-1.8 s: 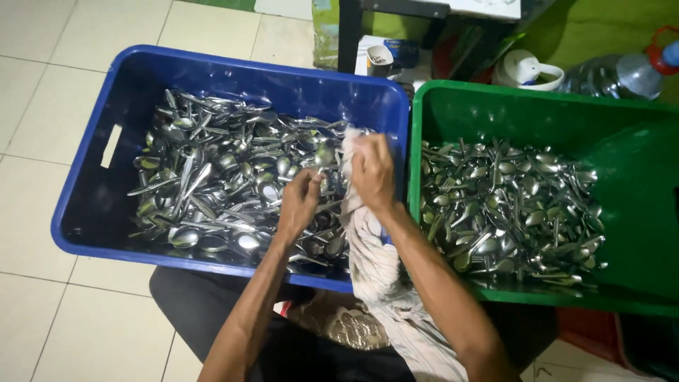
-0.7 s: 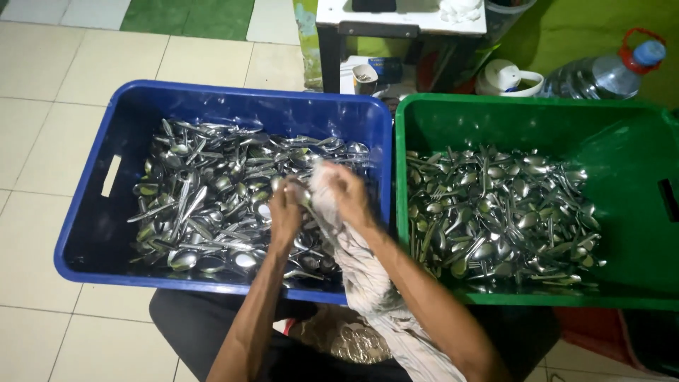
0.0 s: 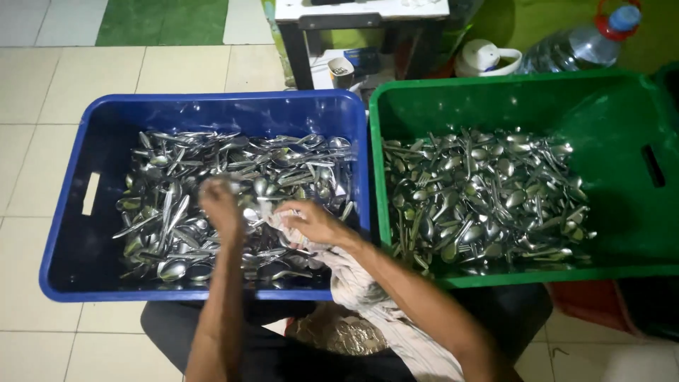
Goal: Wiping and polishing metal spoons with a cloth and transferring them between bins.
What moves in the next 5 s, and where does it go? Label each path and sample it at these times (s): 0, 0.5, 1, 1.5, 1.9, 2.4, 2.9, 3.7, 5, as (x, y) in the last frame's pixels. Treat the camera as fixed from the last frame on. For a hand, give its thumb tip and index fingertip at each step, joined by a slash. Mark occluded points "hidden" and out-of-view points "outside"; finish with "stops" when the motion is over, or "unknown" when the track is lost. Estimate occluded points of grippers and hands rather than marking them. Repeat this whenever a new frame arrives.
metal spoon: hidden hidden hidden hidden hidden (235, 168) (281, 192) (272, 192) (301, 159)
left hand: (223, 179)/(228, 180) (258, 140)/(266, 131) (237, 208)/(236, 206) (241, 210)/(242, 212) (247, 212)/(246, 214) (228, 175)/(229, 167) (263, 172)/(262, 173) (249, 173)/(251, 175) (283, 189)/(299, 200)
right hand: (284, 215)/(277, 205) (303, 207)/(300, 197) (306, 188)/(318, 182) (307, 191)/(316, 185) (305, 192)/(314, 185) (309, 188)/(314, 179) (312, 181)/(304, 168) (325, 185)/(319, 178) (309, 190)/(314, 193)

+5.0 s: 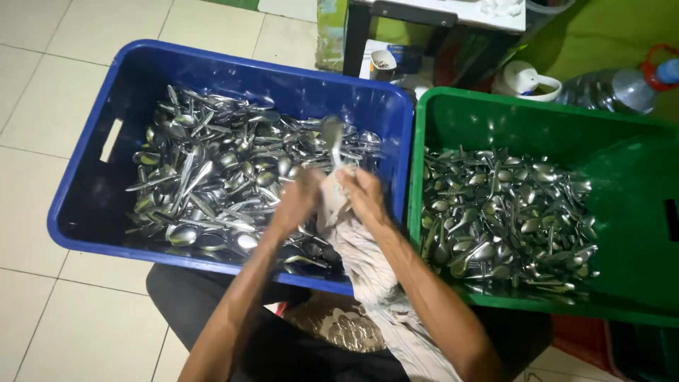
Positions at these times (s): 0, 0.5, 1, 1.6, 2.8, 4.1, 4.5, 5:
white striped cloth: (373, 278) (371, 273) (372, 290) (379, 287) (376, 281) (376, 282) (376, 282) (379, 303)
metal spoon: (334, 143) (334, 143) (310, 184) (336, 158) (323, 172) (319, 166) (340, 182) (306, 171)
left hand: (314, 171)/(324, 185) (329, 169)/(331, 178) (309, 174)/(313, 176) (326, 175)/(335, 187) (317, 185)/(329, 183) (310, 169)/(302, 158) (345, 195)/(342, 167) (281, 164)/(303, 152)
right hand: (335, 176)/(338, 180) (345, 167)/(346, 170) (314, 197)/(317, 177) (335, 168)/(330, 149) (348, 167)/(347, 159) (337, 175)/(335, 169) (352, 159)/(347, 157) (302, 200)/(299, 197)

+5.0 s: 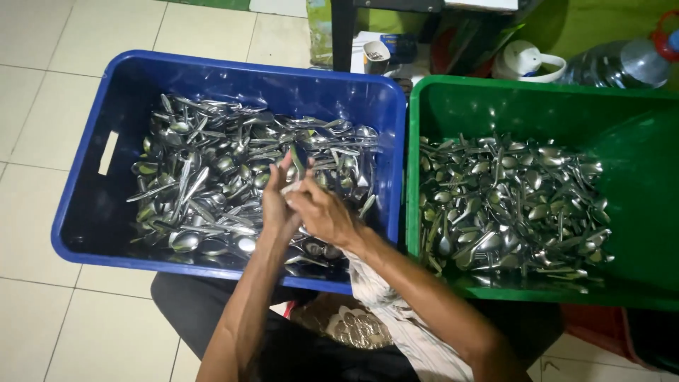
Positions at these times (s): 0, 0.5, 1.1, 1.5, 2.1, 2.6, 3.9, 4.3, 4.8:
white striped cloth: (378, 297) (372, 280) (374, 289) (369, 286) (370, 263) (371, 259) (372, 241) (378, 258) (377, 266)
left hand: (271, 165)/(292, 152) (306, 186)/(306, 166) (298, 170)/(294, 148) (362, 136)/(355, 91) (328, 169)/(333, 174) (363, 184)/(361, 173) (375, 201)/(370, 180) (291, 187)/(288, 185) (234, 162)/(235, 155)
right hand: (293, 199)/(291, 196) (320, 172)/(322, 164) (307, 212)/(305, 203) (306, 204)/(302, 180) (347, 160)/(343, 155) (353, 130)/(378, 156) (393, 114)/(386, 109) (342, 155)/(353, 147) (344, 153)/(349, 142)

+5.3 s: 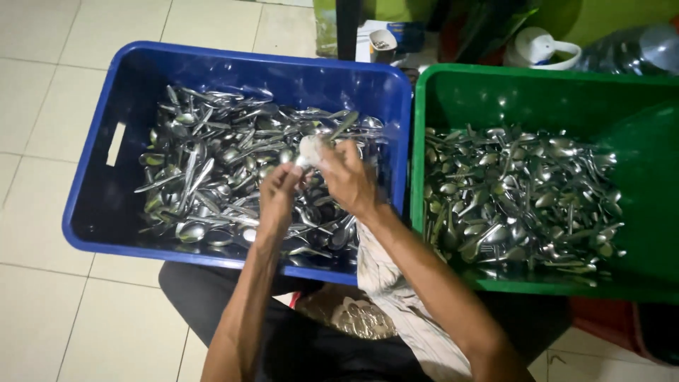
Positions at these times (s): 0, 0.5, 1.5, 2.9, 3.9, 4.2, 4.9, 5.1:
white striped cloth: (382, 276) (388, 255) (377, 264) (381, 259) (382, 261) (386, 270) (384, 256) (381, 262)
metal spoon: (329, 138) (257, 178) (290, 159) (308, 137) (322, 156) (332, 168) (345, 160) (339, 157)
left hand: (296, 168)/(301, 171) (251, 167)/(256, 167) (274, 138)/(271, 145) (305, 154)/(318, 164) (319, 175)/(324, 179) (328, 179)/(334, 182) (333, 180)/(345, 186) (330, 178)/(331, 180)
right hand: (323, 154)/(319, 140) (353, 147)/(355, 138) (314, 186)/(319, 171) (343, 150)/(342, 134) (351, 151)/(353, 141) (343, 149)/(343, 145) (357, 137)/(346, 129) (340, 155)/(329, 153)

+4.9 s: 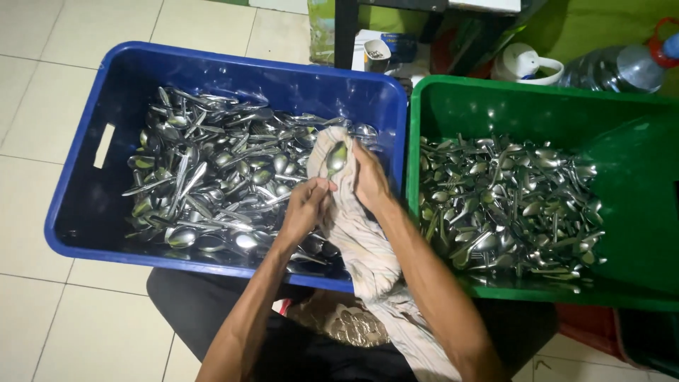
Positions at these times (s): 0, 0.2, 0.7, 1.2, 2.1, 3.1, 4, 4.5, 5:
white striped cloth: (373, 260) (371, 266) (369, 269) (373, 284) (365, 269) (371, 262) (370, 271) (370, 281) (370, 273)
metal spoon: (334, 166) (328, 163) (319, 187) (313, 146) (291, 171) (329, 155) (318, 152) (298, 162) (266, 178)
left hand: (323, 186)/(335, 192) (320, 183)/(321, 186) (302, 151)/(299, 151) (296, 138)/(323, 139) (263, 135)/(273, 135) (317, 171)/(333, 166) (310, 147)/(329, 142) (281, 147)/(302, 147) (216, 152)/(236, 154)
right hand: (346, 143)/(336, 135) (330, 161)/(319, 159) (313, 171)/(313, 174) (316, 166)/(306, 151) (297, 189)/(303, 186) (355, 144)/(351, 135) (317, 162)/(319, 170) (309, 182)/(306, 175) (303, 195)/(311, 193)

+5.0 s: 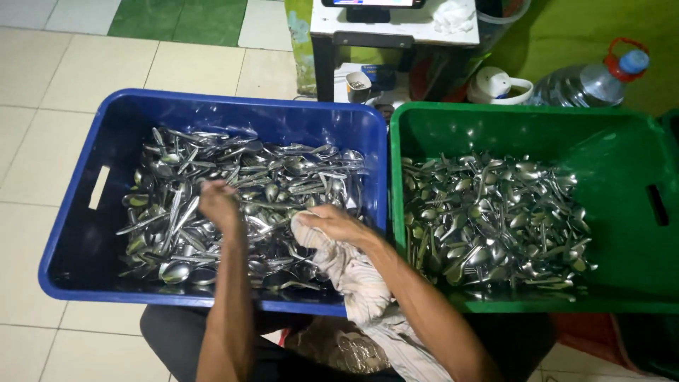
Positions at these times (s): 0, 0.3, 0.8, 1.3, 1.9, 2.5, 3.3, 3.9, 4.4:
white striped cloth: (365, 293) (365, 297) (369, 305) (371, 306) (365, 292) (367, 284) (370, 287) (371, 285) (370, 275)
metal spoon: (260, 205) (333, 162) hidden hidden hidden hidden hidden hidden hidden
left hand: (211, 182)/(230, 183) (280, 157)/(292, 147) (331, 204)/(333, 197) (231, 185)/(235, 177) (268, 215)/(260, 208) (298, 195)/(307, 203) (303, 199)/(311, 207) (303, 198)/(312, 207) (306, 201)/(316, 214)
right hand: (296, 219)/(304, 217) (309, 229)/(313, 230) (309, 235)/(313, 236) (313, 235)/(326, 234) (309, 221)/(320, 220) (330, 169)/(326, 155) (319, 182)/(313, 175) (325, 182)/(320, 174) (343, 165)/(346, 156)

